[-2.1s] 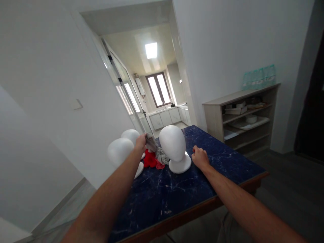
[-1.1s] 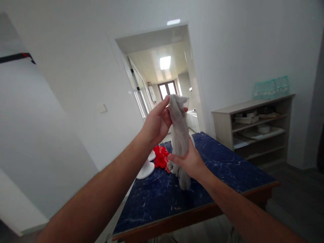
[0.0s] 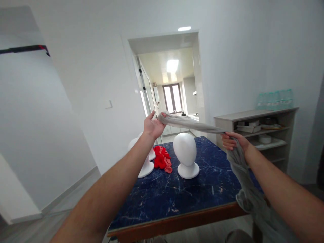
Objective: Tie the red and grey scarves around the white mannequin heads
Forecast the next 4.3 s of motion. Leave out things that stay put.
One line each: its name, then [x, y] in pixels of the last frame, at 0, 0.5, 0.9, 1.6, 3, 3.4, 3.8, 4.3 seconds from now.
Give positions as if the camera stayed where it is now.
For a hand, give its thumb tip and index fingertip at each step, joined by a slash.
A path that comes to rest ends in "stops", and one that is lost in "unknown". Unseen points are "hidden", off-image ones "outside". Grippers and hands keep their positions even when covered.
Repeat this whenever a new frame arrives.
grey scarf: [232, 148] [212, 150] [207, 171] [209, 181] [210, 184] [207, 181] [219, 189] [219, 189]
left hand: [154, 111]/[162, 111] [154, 124]/[164, 121] [156, 145]/[161, 140] [171, 168]/[177, 163] [189, 177]/[191, 168] [188, 176]/[190, 167] [188, 175]/[188, 167] unknown
right hand: [223, 131]/[228, 138] [208, 132]/[202, 130] [198, 147]/[198, 148] [197, 160]/[198, 163] [196, 160]/[198, 163] [195, 164]/[196, 162] [197, 170]/[199, 167] [193, 173]/[190, 168]

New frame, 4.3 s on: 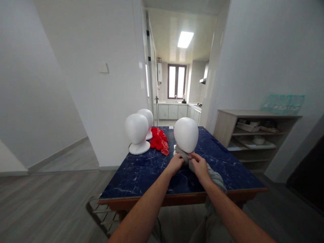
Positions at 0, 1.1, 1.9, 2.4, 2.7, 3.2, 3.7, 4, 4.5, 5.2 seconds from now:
grey scarf: [215, 178] [213, 177] [191, 160] [190, 161] [200, 173] [203, 180] [204, 174] [215, 173] [221, 166] [225, 161]
right hand: [191, 159]/[188, 154] [190, 157]/[189, 155] [197, 156]/[195, 155] [193, 164]/[191, 161] [195, 163]/[195, 163] [201, 163]/[203, 165] [208, 162]/[211, 168] [214, 171]/[218, 173] [219, 160]/[218, 161] [227, 154]/[221, 156]

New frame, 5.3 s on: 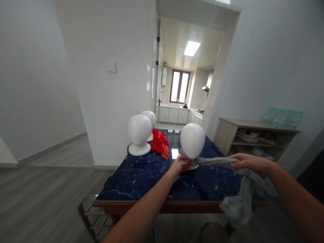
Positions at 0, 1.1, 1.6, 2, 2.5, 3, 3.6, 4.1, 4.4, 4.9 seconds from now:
grey scarf: [235, 172] [207, 166] [218, 164] [219, 163] [220, 163] [221, 162] [236, 148] [207, 132] [206, 136] [206, 142]
white mannequin head: [192, 144] [196, 148] [197, 148] [199, 147] [200, 146] [201, 146] [243, 115] [215, 121] [211, 125] [205, 130]
left hand: [190, 161]/[187, 159] [190, 171]/[185, 153] [190, 171]/[187, 155] [191, 173]/[189, 156] [191, 174]/[191, 156] [191, 173]/[189, 155] [193, 171]/[187, 158] stops
right hand: [232, 166]/[228, 167] [208, 167]/[206, 156] [192, 161]/[194, 155] unknown

